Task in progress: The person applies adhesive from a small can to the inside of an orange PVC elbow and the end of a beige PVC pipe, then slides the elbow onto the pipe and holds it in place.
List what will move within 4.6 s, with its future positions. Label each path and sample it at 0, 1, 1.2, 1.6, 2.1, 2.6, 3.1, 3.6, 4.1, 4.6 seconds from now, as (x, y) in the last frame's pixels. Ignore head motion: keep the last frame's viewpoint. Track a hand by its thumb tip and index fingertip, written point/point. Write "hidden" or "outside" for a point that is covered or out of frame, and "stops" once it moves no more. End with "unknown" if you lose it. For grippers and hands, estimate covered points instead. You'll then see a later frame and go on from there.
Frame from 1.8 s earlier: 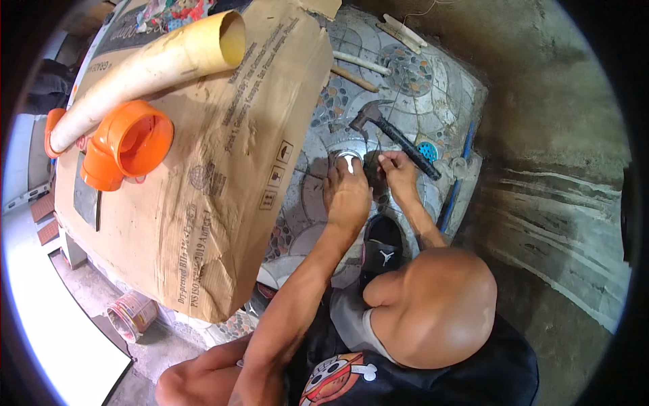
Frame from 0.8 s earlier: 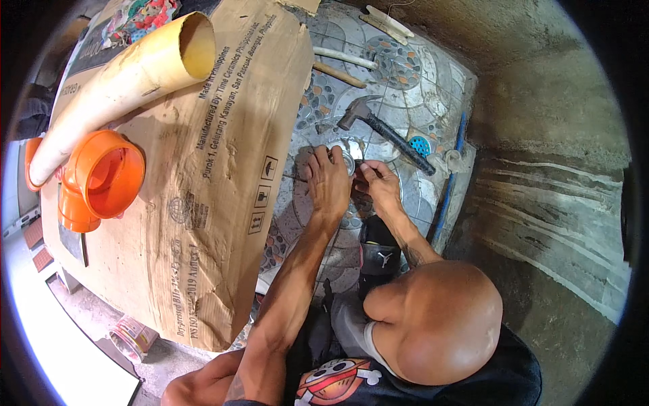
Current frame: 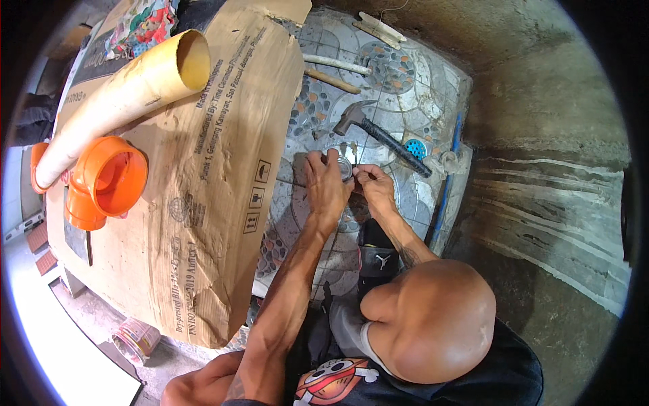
round metal can lid: (343, 167) (326, 153) (328, 142) (333, 141) (389, 125) hidden (103, 277) (122, 261) stops
orange PVC elbow fitting: (103, 181) (103, 181) (103, 181) (103, 181) (103, 181) (103, 181) (103, 181) (103, 181) (108, 171) (264, 137)
thin wire glue applicator: (358, 165) (364, 156) (363, 150) (363, 150) (367, 145) (372, 138) (377, 132) (360, 158) (344, 160) (345, 160)
left hand: (348, 177)/(335, 154) (315, 151)/(316, 138) (305, 142)/(317, 133) (310, 139)/(319, 131) (358, 132)/(366, 126) unknown
right hand: (356, 167)/(354, 165) (363, 160)/(361, 159) (363, 157)/(360, 154) (367, 156)/(364, 154) (396, 147)/(393, 143) (381, 115)/(377, 112) (391, 123)/(387, 120) (371, 161)/(369, 154) (356, 167)/(353, 161) (353, 162)/(352, 154)

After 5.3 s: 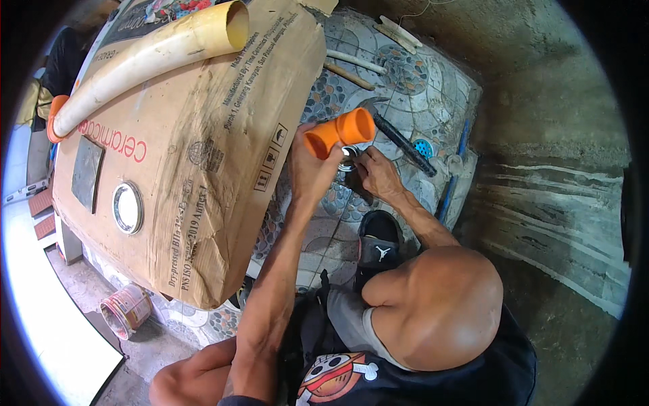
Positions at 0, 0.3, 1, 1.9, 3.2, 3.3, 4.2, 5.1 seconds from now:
orange PVC elbow fitting: (340, 133) (311, 140) (316, 131) (318, 136) (326, 130) (328, 130) (325, 148) (313, 148)
thin wire glue applicator: (355, 155) (353, 152) (367, 146) (370, 156) (367, 134) (368, 133) (360, 151) (368, 146)
left hand: (339, 141)/(314, 121) (304, 154)/(284, 141) (307, 144)/(285, 124) (312, 141)/(302, 128) (326, 130)/(314, 112) (327, 131)/(314, 112) (323, 126)/(316, 124) (303, 124)/(299, 127)
right hand: (360, 164)/(358, 157) (362, 162)/(361, 158) (373, 152)/(374, 148) (381, 155)/(382, 151) (379, 138)/(380, 136) (381, 137)/(382, 134) (375, 155)/(376, 149) (379, 144)/(382, 146)

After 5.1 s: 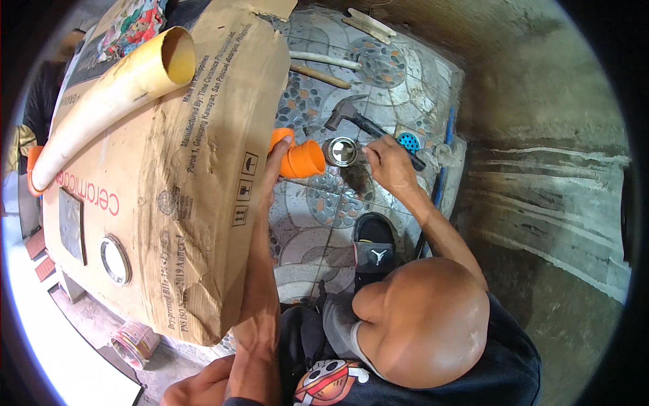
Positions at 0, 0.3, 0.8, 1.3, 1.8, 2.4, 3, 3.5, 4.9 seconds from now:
orange PVC elbow fitting: (298, 157) (301, 159) (305, 159) (310, 159) (315, 156) (316, 160) (314, 158) stops
left hand: (284, 135)/(281, 137) (288, 139)/(285, 141) (292, 137)/(289, 137) (304, 138)/(296, 138) (309, 134)/(305, 137) (311, 136)/(311, 142) (309, 133)/(309, 138) (309, 134)/(313, 139) (305, 132)/(306, 140)
right hand: (365, 146)/(369, 147) (356, 155)/(359, 153) (361, 152)/(366, 153) (382, 141)/(376, 152) (370, 150)/(370, 147) (369, 154)/(368, 148) (365, 151)/(364, 145) stops

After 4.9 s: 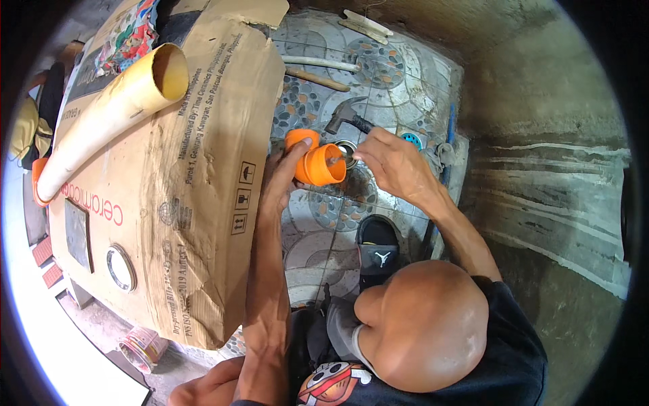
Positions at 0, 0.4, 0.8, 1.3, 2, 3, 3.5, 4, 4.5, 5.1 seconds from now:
orange PVC elbow fitting: (316, 161) (315, 157) (310, 156) (318, 158) (354, 145) hidden (66, 91) (67, 100) stops
beige PVC pipe with orange end: (104, 115) (104, 115) (104, 115) (104, 115) (104, 115) (104, 115) (104, 115) (104, 115) (112, 116) (168, 94)
thin wire glue applicator: (344, 157) (351, 168) (350, 177) (360, 151) (425, 140) (383, 115) (386, 138) (365, 142) (355, 155) (362, 153)
left hand: (308, 138)/(310, 145) (303, 133)/(306, 137) (300, 132)/(295, 127) (310, 136)/(302, 128) (339, 128)/(328, 126) unknown
right hand: (364, 156)/(365, 153) (372, 162)/(371, 160) (373, 173)/(369, 169) (375, 152)/(376, 150) (431, 138)/(427, 142) (399, 113)/(395, 120) (404, 128)/(399, 134) (384, 143)/(385, 144) (361, 157)/(365, 155) (373, 150)/(372, 157)

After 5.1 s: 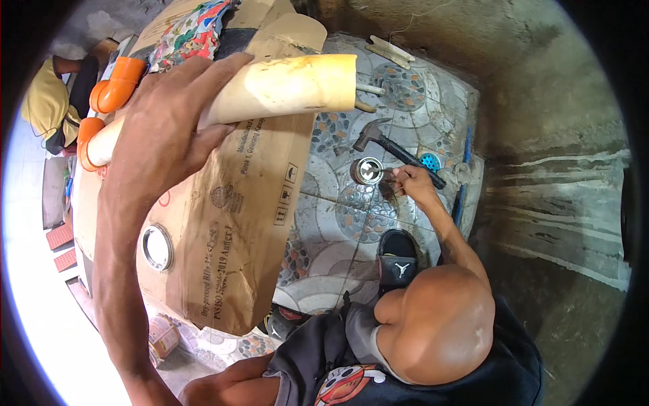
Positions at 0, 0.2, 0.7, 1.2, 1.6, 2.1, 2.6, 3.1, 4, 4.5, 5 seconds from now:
beige PVC pipe with orange end: (221, 96) (227, 94) (231, 97) (224, 99) (212, 102) (210, 104) (216, 106) (216, 99) (212, 89) stops
thin wire glue applicator: (383, 171) (386, 172) (392, 165) (417, 87) (402, 77) (401, 69) (396, 78) (391, 122) (390, 120) (393, 64) (381, 110)
left hand: (214, 121)/(244, 53) (228, 117)/(264, 48) (241, 115)/(272, 49) (244, 117)/(274, 48) (246, 117)/(274, 50) (249, 119)/(277, 53) (246, 124)/(273, 56) (252, 116)/(257, 60) (247, 107)/(261, 54) (256, 106)/(269, 49) (255, 102)/(269, 45)
right hand: (394, 167)/(392, 174) (400, 168)/(395, 176) (408, 165)/(403, 172) (450, 100)/(439, 100) (437, 98)/(435, 93) (434, 74)/(431, 74) (416, 79)/(412, 93) (418, 121)/(411, 134) (416, 128)/(416, 122) (420, 75)/(416, 71) (406, 110)/(401, 120)

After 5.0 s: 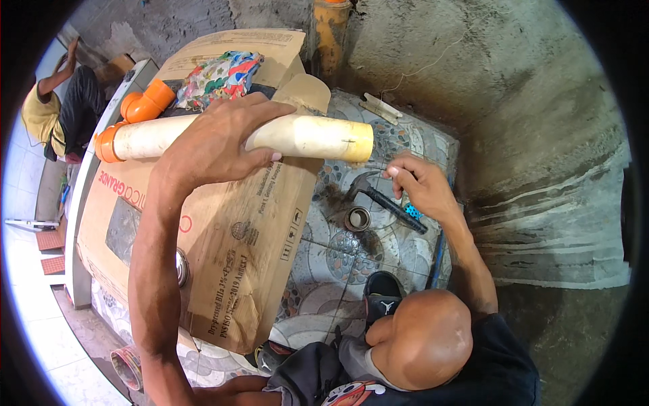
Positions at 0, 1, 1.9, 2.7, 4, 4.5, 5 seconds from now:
beige PVC pipe with orange end: (237, 135) (237, 136) (237, 137) (238, 136) (238, 139) (240, 143) (247, 149)
thin wire glue applicator: (371, 167) (386, 133) (386, 125) (385, 119) (380, 125) (374, 163) (384, 163)
left hand: (273, 156)/(288, 108) (273, 155)/(288, 108) (272, 157)/(286, 110) (272, 157)/(287, 111) (270, 161)/(288, 113) (266, 164)/(286, 116) (264, 172)/(289, 118)
right hand: (392, 167)/(387, 175) (406, 141)/(403, 142) (411, 126)/(411, 120) (411, 123)/(409, 114) (401, 131)/(400, 126) (385, 162)/(384, 164) (408, 163)/(399, 163)

